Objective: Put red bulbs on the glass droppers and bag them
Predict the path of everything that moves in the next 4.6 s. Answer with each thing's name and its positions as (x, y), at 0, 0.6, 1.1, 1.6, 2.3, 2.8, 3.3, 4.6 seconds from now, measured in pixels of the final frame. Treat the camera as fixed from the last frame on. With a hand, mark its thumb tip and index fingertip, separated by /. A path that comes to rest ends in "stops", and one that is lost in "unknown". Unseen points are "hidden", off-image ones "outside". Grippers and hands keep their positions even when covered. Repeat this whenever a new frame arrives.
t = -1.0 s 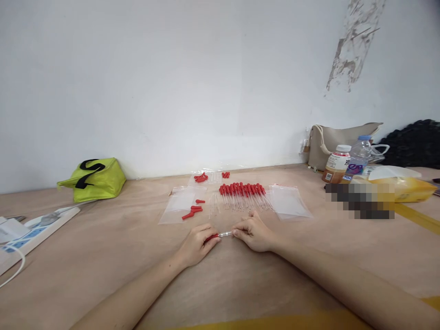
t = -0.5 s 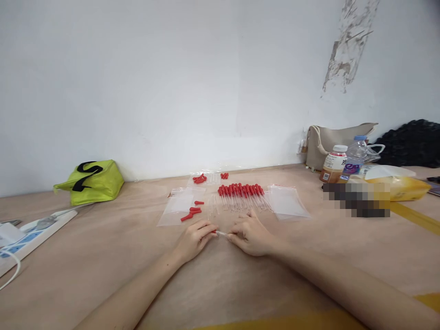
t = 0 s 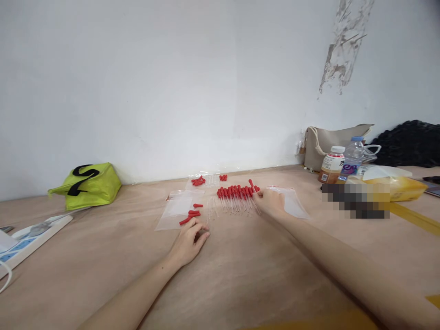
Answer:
red rubber bulb: (198, 205) (198, 205) (198, 205) (199, 198) (209, 228) (209, 230) (215, 246) (247, 189)
clear glass dropper tube: hidden hidden hidden (214, 205) (225, 223) (222, 230) (225, 243) (250, 200)
left hand: (207, 233)/(210, 231) (208, 233)/(209, 233) (196, 202)/(198, 203) (201, 201)/(200, 202) (214, 231)/(217, 230) (214, 231)/(218, 232) (219, 248)/(222, 251) (209, 235)/(210, 235)
right hand: (257, 194)/(257, 203) (253, 200)/(252, 200) (219, 205)/(223, 205) (214, 206)/(216, 206) (235, 228)/(229, 228) (231, 234)/(226, 233) (234, 240)/(230, 243) (246, 193)/(248, 201)

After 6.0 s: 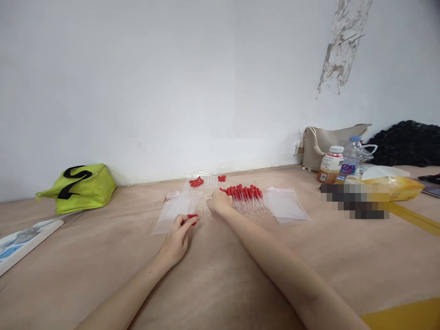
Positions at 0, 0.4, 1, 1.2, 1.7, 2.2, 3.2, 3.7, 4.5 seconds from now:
red rubber bulb: (196, 227) (210, 232) (212, 233) (210, 233) (211, 235) (213, 246) (217, 195) (216, 196) hidden
clear glass dropper tube: (208, 205) (233, 219) (223, 229) (223, 232) (222, 237) (224, 243) (222, 206) hidden hidden
left hand: (190, 227)/(199, 219) (212, 236)/(205, 237) (215, 240)/(212, 230) (215, 237)/(218, 233) (215, 237)/(218, 238) (220, 247)/(222, 250) (209, 238)/(208, 240) (202, 234)/(198, 235) (191, 215)/(191, 216)
right hand: (210, 201)/(212, 200) (240, 224)/(236, 224) (233, 234)/(228, 234) (231, 237)/(230, 238) (232, 240)/(227, 242) (231, 241)/(233, 246) (225, 206)/(228, 213) (215, 207)/(217, 210) (210, 211)/(210, 206)

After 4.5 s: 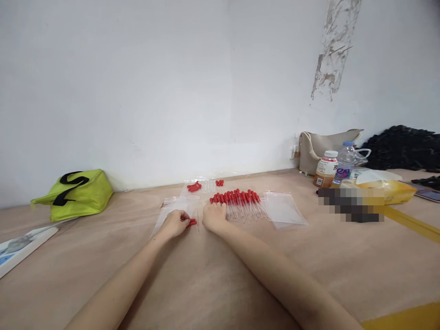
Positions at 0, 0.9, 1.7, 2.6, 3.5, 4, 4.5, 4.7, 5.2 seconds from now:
red rubber bulb: (187, 218) (210, 244) (215, 247) (213, 242) (208, 203) stops
red rubber bulb: (192, 223) (192, 223) (192, 223) (192, 223) (192, 223) (190, 224) (189, 224) (202, 235) (210, 243)
clear glass dropper tube: (204, 215) (223, 238) (224, 245) (219, 242) hidden hidden hidden hidden hidden
clear glass dropper tube: hidden hidden hidden hidden (200, 223) (198, 222) (205, 221) (221, 220) (224, 240)
left hand: (189, 221)/(189, 222) (216, 246)/(216, 245) (217, 247)/(220, 253) (213, 246)/(218, 244) (191, 226)/(196, 222) (187, 224)/(192, 222) (191, 226)/(193, 224) (205, 236)/(206, 237) (214, 245)/(215, 247)
right hand: (208, 216)/(208, 211) (234, 240)/(229, 242) (234, 242)/(225, 244) (226, 244)/(226, 253) (205, 210)/(209, 212) (197, 214)/(204, 214) (208, 218)/(210, 218) (228, 223)/(226, 222) (234, 244)/(231, 245)

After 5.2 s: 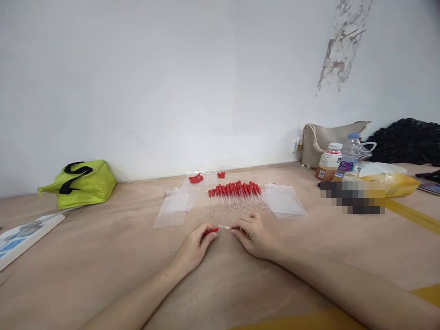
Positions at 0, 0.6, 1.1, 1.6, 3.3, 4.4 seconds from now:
red rubber bulb: (212, 230) (214, 236) (215, 240) (217, 241) (210, 184) (210, 193)
clear glass dropper tube: (225, 227) (225, 235) (226, 237) (226, 238) (210, 198) (210, 205)
left hand: (215, 233)/(216, 235) (216, 236)/(220, 240) (218, 241)/(220, 245) (218, 241)/(221, 244) (215, 183)/(213, 181) (202, 254)/(208, 233)
right hand: (235, 231)/(232, 232) (234, 234)/(230, 236) (234, 235)/(235, 240) (234, 237)/(238, 245) (242, 228)/(238, 227) (245, 244)/(231, 231)

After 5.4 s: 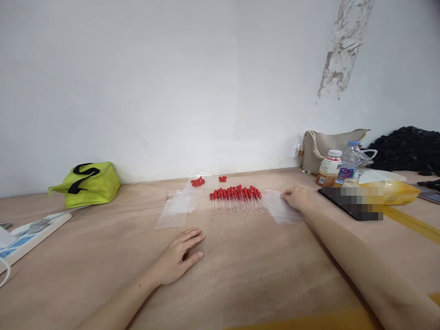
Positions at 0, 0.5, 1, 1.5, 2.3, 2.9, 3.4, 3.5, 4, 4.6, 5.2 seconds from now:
clear zip bag: (283, 205) (258, 206) (213, 233) (211, 234) (210, 236) (215, 236) (220, 235) (220, 234) (219, 234) (224, 234) (225, 236)
glass dropper with red bulb: hidden hidden hidden hidden hidden hidden (257, 196) (257, 196) (255, 191) (249, 215) (226, 233)
left hand: (201, 254)/(207, 236) (214, 234)/(216, 224) (200, 231)/(199, 219) (218, 252)/(224, 232) (213, 245)/(221, 228) (205, 244)/(211, 227) (206, 245)/(213, 230) (206, 244)/(213, 231) (206, 244)/(213, 231) (210, 243)/(216, 228) (213, 244)/(219, 233)
right hand: (282, 195)/(283, 195) (257, 193)/(251, 192) (240, 218)/(237, 212) (231, 237)/(230, 226) (235, 260)/(226, 245) (241, 257)/(230, 247) (252, 190)/(254, 190) (250, 187)/(254, 190) (255, 178)/(255, 182) (256, 204)/(258, 206) (240, 228)/(237, 229)

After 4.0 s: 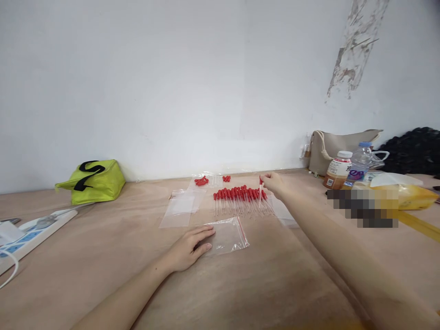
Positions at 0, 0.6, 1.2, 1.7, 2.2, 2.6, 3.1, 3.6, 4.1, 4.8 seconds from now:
glass dropper with red bulb: (261, 192) (255, 217) (231, 234) (231, 237) (231, 236) (233, 236) (234, 241) stops
glass dropper with red bulb: hidden hidden hidden (252, 192) (257, 192) (262, 215) (247, 225) (234, 236) stops
glass dropper with red bulb: hidden hidden hidden hidden hidden hidden hidden hidden (252, 195) (264, 215)
left hand: (211, 245)/(218, 232) (214, 245)/(220, 228) (218, 246)/(223, 234) (215, 245)/(213, 244) (216, 244)/(222, 236) (217, 244)/(222, 233) (217, 244)/(222, 232) (218, 244)/(223, 235) (217, 244)/(221, 240) (217, 244)/(223, 236)
right hand: (261, 178)/(261, 183) (262, 206)/(264, 207) (245, 230)/(242, 230) (246, 186)/(248, 184) (262, 176)/(259, 181) (270, 204)/(271, 208) (257, 215)/(258, 217) (251, 221)/(249, 223) (248, 189)/(249, 191) (272, 204)/(274, 208)

